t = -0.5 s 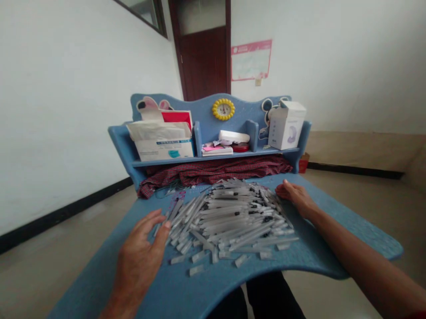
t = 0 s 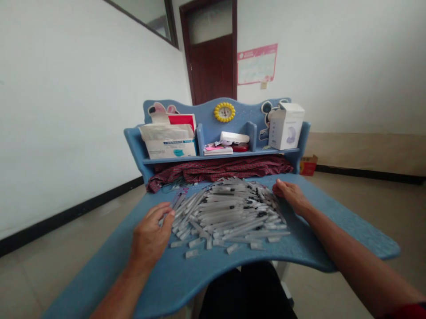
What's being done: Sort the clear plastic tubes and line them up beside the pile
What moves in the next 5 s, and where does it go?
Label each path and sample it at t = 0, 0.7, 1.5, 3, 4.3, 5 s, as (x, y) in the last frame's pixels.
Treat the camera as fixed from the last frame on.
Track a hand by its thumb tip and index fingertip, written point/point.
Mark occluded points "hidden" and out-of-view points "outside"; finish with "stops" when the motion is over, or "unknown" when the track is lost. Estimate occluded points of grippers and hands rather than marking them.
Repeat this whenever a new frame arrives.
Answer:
left hand: (172, 213)/(173, 212) (216, 197)/(219, 195) (241, 214)/(248, 213) (214, 190)/(217, 188) (204, 186)/(208, 186) (205, 186)/(210, 187)
right hand: (276, 181)/(273, 190) (274, 182)/(274, 194) (269, 190)/(269, 191) (239, 202)/(235, 205) (231, 179)/(230, 183) (247, 161)/(246, 165)

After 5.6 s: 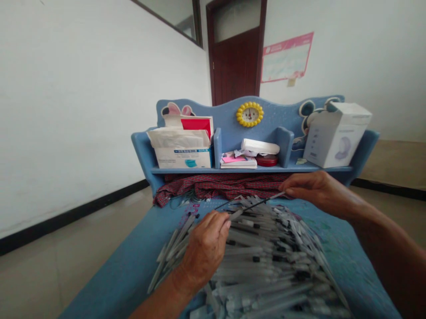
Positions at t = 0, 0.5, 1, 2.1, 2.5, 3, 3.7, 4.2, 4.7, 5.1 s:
clear plastic pen barrel: (230, 219) (234, 224) (238, 224) (237, 227) (238, 229) (240, 231) (240, 236) (242, 234) stops
thin black ink refill: (263, 201) (264, 202) (253, 210) hidden hidden hidden hidden hidden hidden hidden
small black end plug: hidden hidden hidden hidden (262, 209) (255, 216) (255, 220) (257, 222) stops
left hand: (227, 223)/(234, 221) (235, 227)/(239, 231) (238, 228)/(241, 228) (239, 229)/(242, 231) (240, 232)/(243, 236) (242, 234)/(244, 240) (244, 238)/(245, 246) (243, 238)/(244, 240) stops
right hand: (287, 193)/(283, 198) (289, 188)/(285, 193) (263, 215)/(256, 212) (267, 260)/(263, 261) (264, 218)/(255, 209) (253, 224)/(257, 219) (251, 230)/(257, 226) (260, 229)/(258, 231) (256, 228)/(265, 238) (263, 230)/(257, 223)

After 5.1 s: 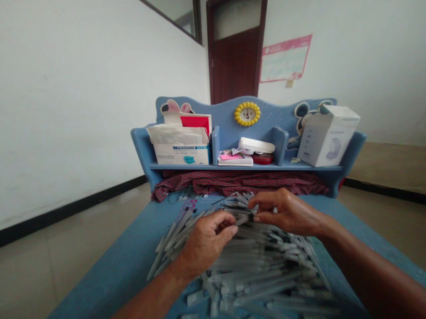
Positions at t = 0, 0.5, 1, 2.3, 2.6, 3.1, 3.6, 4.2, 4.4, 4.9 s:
clear plastic pen barrel: (236, 223) (237, 223) (236, 221) (240, 217) (239, 217) (238, 217) (238, 218) (235, 225) (241, 227) (276, 250)
left hand: (235, 228)/(237, 230) (236, 230)/(236, 231) (236, 226)/(238, 220) (238, 225)/(236, 221) (238, 225)/(234, 224) (236, 224)/(231, 224) (234, 224)/(231, 226) (235, 227)/(232, 231) (239, 231)/(236, 234) (267, 263)/(270, 255)
right hand: (255, 221)/(251, 216) (255, 221)/(251, 219) (253, 218)/(257, 225) (257, 211)/(269, 220) (255, 210)/(269, 221) (254, 215)/(260, 216) (251, 213)/(265, 223) (249, 222)/(251, 224) (256, 228)/(255, 228) (296, 243)/(294, 245)

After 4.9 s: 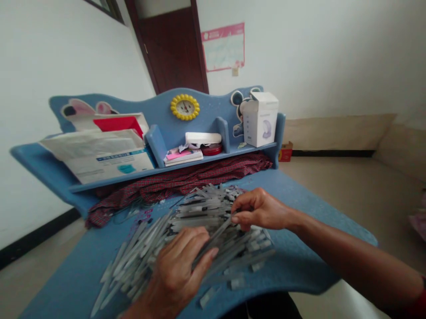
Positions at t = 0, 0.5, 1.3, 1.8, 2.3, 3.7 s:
clear plastic pen barrel: (216, 235) (186, 227) (173, 223) (169, 226) (167, 228) (173, 234)
small black end plug: hidden (180, 207) (154, 213) (149, 219) (146, 220) (155, 227)
clear pen cap: hidden hidden hidden (220, 226) (213, 233) (208, 239)
left hand: (210, 249)/(212, 241) (193, 233)/(192, 231) (188, 226)/(186, 222) (188, 226)/(186, 225) (186, 225)/(183, 224) (195, 232)/(195, 231)
right hand: (229, 223)/(233, 224) (230, 220)/(230, 220) (244, 218)/(242, 222) (228, 235)/(232, 228) (219, 246)/(226, 236) (221, 245)/(224, 249)

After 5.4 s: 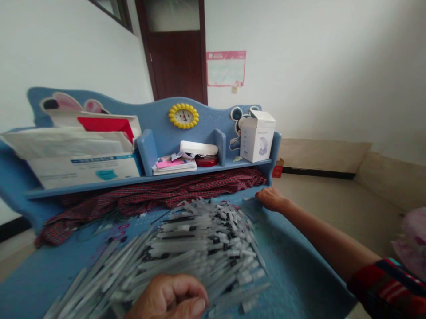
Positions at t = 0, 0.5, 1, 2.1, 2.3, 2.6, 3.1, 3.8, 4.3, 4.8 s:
right hand: (261, 205)/(259, 198) (252, 197)/(251, 191) (258, 201)/(257, 195) (212, 240)/(214, 237) (212, 240)/(215, 239) (212, 245)/(213, 247) (198, 263)/(199, 263) (206, 231)/(207, 234) (215, 232)/(214, 234) (206, 229)/(209, 234)

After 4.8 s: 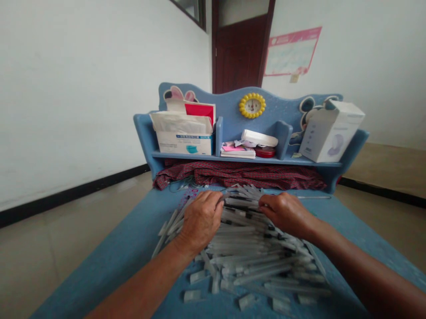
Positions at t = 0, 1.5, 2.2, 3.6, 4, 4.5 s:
clear pen barrel with black end: hidden hidden (238, 213) (245, 218) (247, 218) (250, 221)
left hand: (220, 202)/(224, 200) (240, 217)/(244, 215) (230, 209)/(235, 205) (243, 221)/(247, 219) (246, 224)/(249, 223) (250, 229)/(257, 231)
right hand: (264, 207)/(264, 212) (258, 216)/(263, 222) (253, 216)/(252, 222) (250, 221)/(252, 221) (261, 208)/(259, 207) (259, 210)/(255, 208)

